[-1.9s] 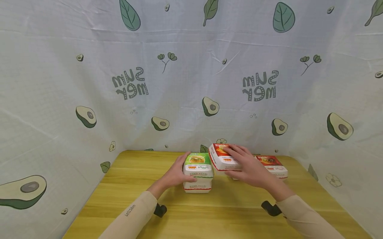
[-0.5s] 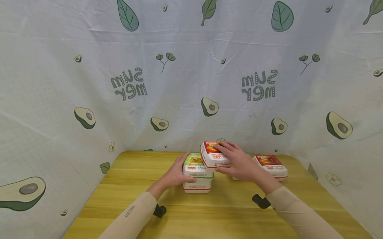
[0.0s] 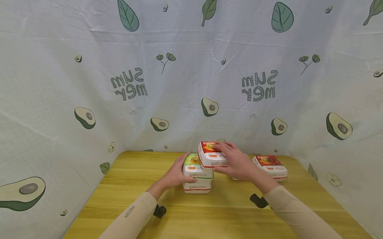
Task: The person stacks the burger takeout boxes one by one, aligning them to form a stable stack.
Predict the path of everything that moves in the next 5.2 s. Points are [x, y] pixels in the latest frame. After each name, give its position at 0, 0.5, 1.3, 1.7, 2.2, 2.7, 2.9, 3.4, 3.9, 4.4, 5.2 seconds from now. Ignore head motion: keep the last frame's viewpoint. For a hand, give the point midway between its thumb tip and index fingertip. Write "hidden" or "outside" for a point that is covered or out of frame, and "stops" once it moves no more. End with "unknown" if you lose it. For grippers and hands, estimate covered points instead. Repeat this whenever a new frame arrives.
red-topped burger box: [213, 155] [210, 154] [206, 154] [204, 153] [202, 153] [200, 153] stops
left hand: [200, 166] [200, 166] [201, 166] [201, 166] [201, 166] [202, 167] [202, 167] [202, 168] [202, 169] [202, 168] [196, 155]
right hand: [220, 159] [216, 158] [212, 156] [210, 156] [208, 156] [205, 156] [204, 156] unknown

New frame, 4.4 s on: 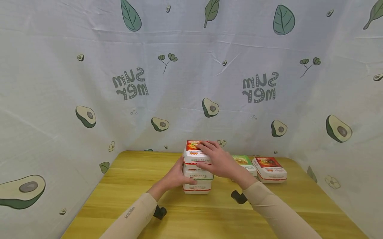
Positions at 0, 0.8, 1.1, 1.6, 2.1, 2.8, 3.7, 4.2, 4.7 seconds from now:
left hand: [203, 169] [197, 156] [199, 154] stops
right hand: [204, 156] [204, 156] [204, 156] [204, 157] [204, 156] [212, 152] [230, 157] [237, 162] [242, 165]

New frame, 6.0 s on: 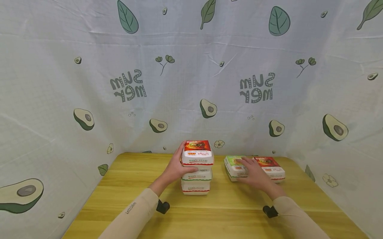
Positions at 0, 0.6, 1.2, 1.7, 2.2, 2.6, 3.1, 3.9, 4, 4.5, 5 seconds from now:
green-topped burger box: [240, 168] [240, 168] [239, 169] [238, 169] [238, 169] [237, 169] [237, 166] [234, 161] [234, 160] [233, 156] [232, 152]
right hand: [244, 171] [244, 172] [245, 173] [245, 173] [245, 172] [245, 172] [244, 169] [243, 164] [242, 163] [241, 159] [241, 154]

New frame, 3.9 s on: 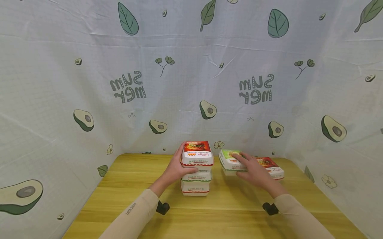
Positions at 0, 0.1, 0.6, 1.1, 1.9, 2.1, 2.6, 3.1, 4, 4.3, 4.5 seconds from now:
green-topped burger box: [234, 162] [234, 161] [233, 157] [231, 153] [231, 146] [230, 145] [228, 142] [225, 140] [218, 141] [215, 141] [213, 141]
right hand: [242, 165] [242, 164] [241, 160] [241, 155] [240, 149] [239, 148] [237, 145] [234, 143] [227, 143] [224, 143] [222, 143]

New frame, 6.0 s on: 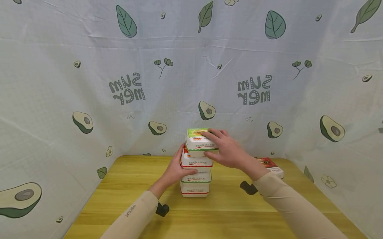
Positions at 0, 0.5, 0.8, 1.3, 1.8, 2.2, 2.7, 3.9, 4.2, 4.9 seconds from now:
left hand: [198, 156] [201, 157] [201, 158] [201, 159] [201, 158] [197, 152] [193, 143] [195, 140] stops
right hand: [210, 144] [207, 145] [206, 145] [205, 145] [205, 145] [205, 145] [205, 145] [206, 144] [207, 144] [220, 145]

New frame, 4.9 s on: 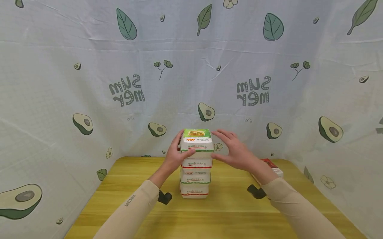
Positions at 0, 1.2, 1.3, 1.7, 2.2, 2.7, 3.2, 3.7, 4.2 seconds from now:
right hand: [219, 145] [241, 151] [243, 151] [249, 154] [255, 157] [261, 160] [266, 165] [270, 172] [270, 174]

